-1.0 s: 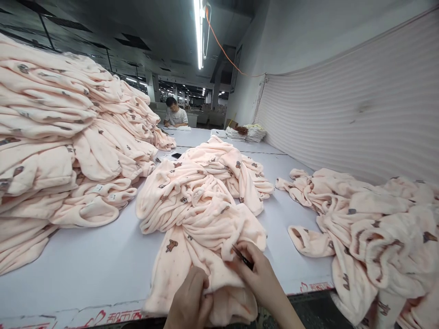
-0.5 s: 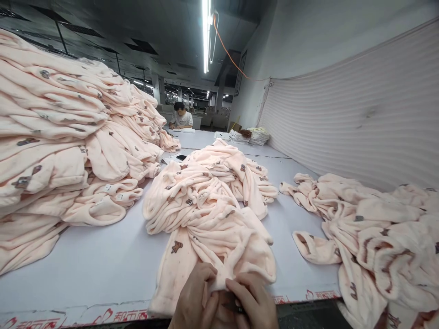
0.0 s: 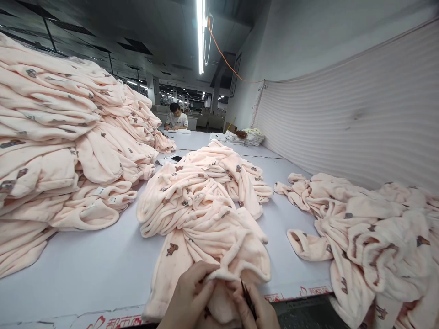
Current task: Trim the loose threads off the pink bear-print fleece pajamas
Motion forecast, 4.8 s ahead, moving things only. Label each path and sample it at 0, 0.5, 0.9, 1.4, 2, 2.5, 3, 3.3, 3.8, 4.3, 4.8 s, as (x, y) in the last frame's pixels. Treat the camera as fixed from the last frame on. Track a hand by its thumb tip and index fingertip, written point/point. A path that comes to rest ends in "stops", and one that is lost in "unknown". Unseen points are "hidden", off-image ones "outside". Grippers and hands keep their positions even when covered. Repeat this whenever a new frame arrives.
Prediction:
black thread snips: (248, 298) (227, 277) (241, 275) (242, 300) (262, 256) (257, 304) (222, 291) (225, 289) (210, 288) (208, 286) (201, 286)
left hand: (214, 276)/(221, 266) (211, 263)/(217, 258) (210, 263)/(214, 260) (202, 279)/(200, 287) (222, 254)/(219, 253) (220, 260)/(226, 251) (184, 271)/(183, 281) (201, 290)/(205, 288) (193, 290)/(197, 290) (193, 291)/(197, 290) (194, 296)/(201, 288)
right hand: (235, 291)/(229, 288) (230, 281)/(223, 267) (233, 274)/(231, 260) (233, 312)/(224, 296) (254, 252)/(248, 245) (242, 298)/(239, 303) (210, 285)/(207, 289) (216, 286)/(214, 281) (211, 294)/(205, 283) (209, 290)/(202, 282) (208, 291)/(202, 275)

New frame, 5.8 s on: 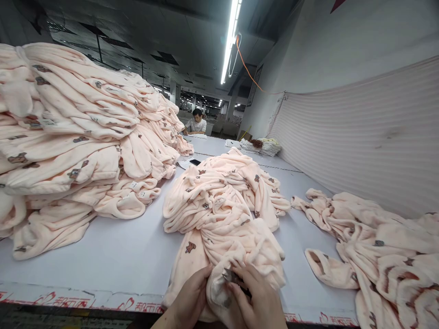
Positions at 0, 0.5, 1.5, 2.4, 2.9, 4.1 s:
black thread snips: (239, 280) (244, 279) (215, 284) (200, 279) (199, 281) (224, 275)
left hand: (217, 265)/(231, 267) (213, 264)/(228, 272) (188, 295)/(187, 295) (176, 286)/(181, 281) (176, 287)/(182, 278) (133, 302)/(128, 323)
right hand: (234, 283)/(229, 270) (237, 277)/(230, 267) (219, 291)/(212, 285) (204, 283)/(197, 281) (200, 284)/(194, 282) (217, 277)/(211, 277)

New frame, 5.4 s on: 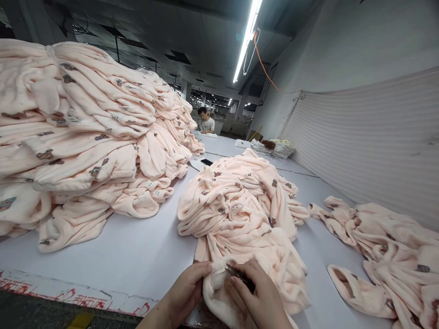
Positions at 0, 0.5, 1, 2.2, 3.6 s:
black thread snips: (240, 276) (237, 276) (240, 280) (217, 303) (209, 295)
left hand: (217, 267)/(221, 275) (224, 270)/(231, 263) (226, 265)/(233, 258) (224, 244)/(226, 244) (195, 287)/(193, 300)
right hand: (234, 274)/(230, 270) (235, 278)/(231, 272) (239, 282)/(236, 271) (215, 312)/(215, 283) (213, 298)/(206, 292)

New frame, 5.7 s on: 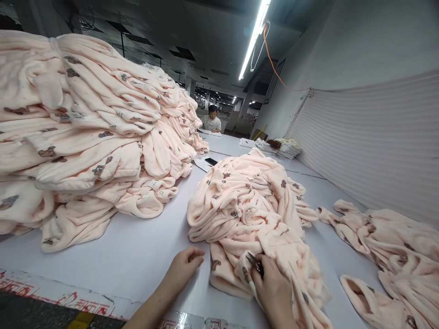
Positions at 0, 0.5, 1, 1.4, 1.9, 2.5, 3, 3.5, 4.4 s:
black thread snips: (255, 264) (224, 265) (223, 271) (252, 253) (259, 254) (252, 260) (254, 264) (251, 261) (259, 272)
bunch of pink bear-print fleece pajamas: (247, 228) (243, 230) (244, 228) (240, 221) (248, 219) stops
left hand: (204, 253)/(206, 253) (202, 256)/(204, 266) (177, 237)/(179, 232) (232, 270)/(232, 266) (234, 262)/(237, 261) (232, 254)/(236, 257) (232, 253)/(238, 257) (231, 240)/(246, 253) (229, 244)/(235, 237)
right hand: (256, 266)/(254, 260) (225, 269)/(219, 263) (226, 276)/(221, 272) (243, 254)/(238, 246) (257, 255)/(253, 255) (246, 256)/(241, 260) (248, 262)/(243, 257) (251, 261)/(246, 258) (245, 265)/(246, 271)

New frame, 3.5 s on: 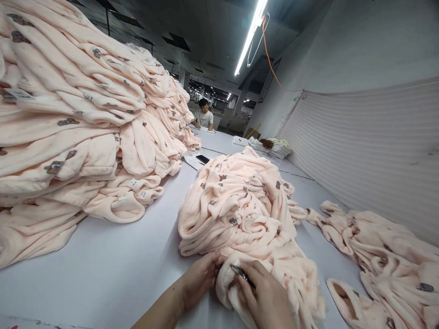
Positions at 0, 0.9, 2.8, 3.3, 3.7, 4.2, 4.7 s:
black thread snips: (242, 275) (250, 289) (274, 277) (257, 317) outside outside outside
bunch of pink bear-print fleece pajamas: (240, 234) (242, 235) (244, 233) (212, 232) (191, 241) (155, 256) (155, 256)
pink bear-print fleece pajama pants: (276, 191) (276, 191) (276, 191) (276, 191) (237, 229) (242, 238) (251, 242)
left hand: (221, 252)/(236, 267) (218, 256)/(225, 248) (240, 288)/(240, 257) (202, 275)/(200, 281) unknown
right hand: (242, 276)/(236, 271) (235, 281)/(235, 288) (273, 270)/(267, 262) (247, 278)/(240, 267) outside/(236, 326) outside outside

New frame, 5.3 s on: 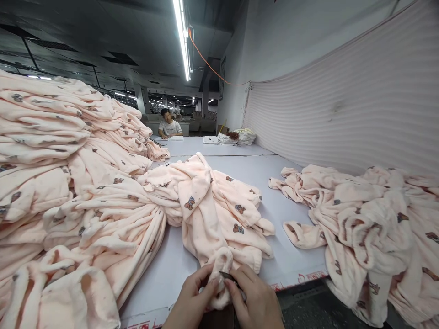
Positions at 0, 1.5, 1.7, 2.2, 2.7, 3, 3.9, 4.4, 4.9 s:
black thread snips: (230, 278) (234, 260) (243, 262) (242, 282) (246, 269) (258, 253) (251, 291) (244, 286) (244, 284)
pink bear-print fleece pajama pants: (200, 215) (199, 211) (199, 210) (197, 211) (184, 216) (176, 219) stops
pink bear-print fleece pajama pants: (238, 236) (238, 236) (238, 236) (238, 236) (238, 236) (234, 225) (238, 244) (243, 237) (243, 235)
left hand: (220, 279)/(225, 268) (218, 256)/(217, 251) (218, 256)/(213, 252) (191, 258)/(193, 250) unknown
right hand: (233, 280)/(228, 279) (232, 268)/(224, 262) (232, 264)/(229, 250) (235, 276)/(232, 263) (245, 271)/(236, 252) (253, 250)/(250, 237) (242, 292)/(240, 269) (242, 289)/(237, 275) unknown

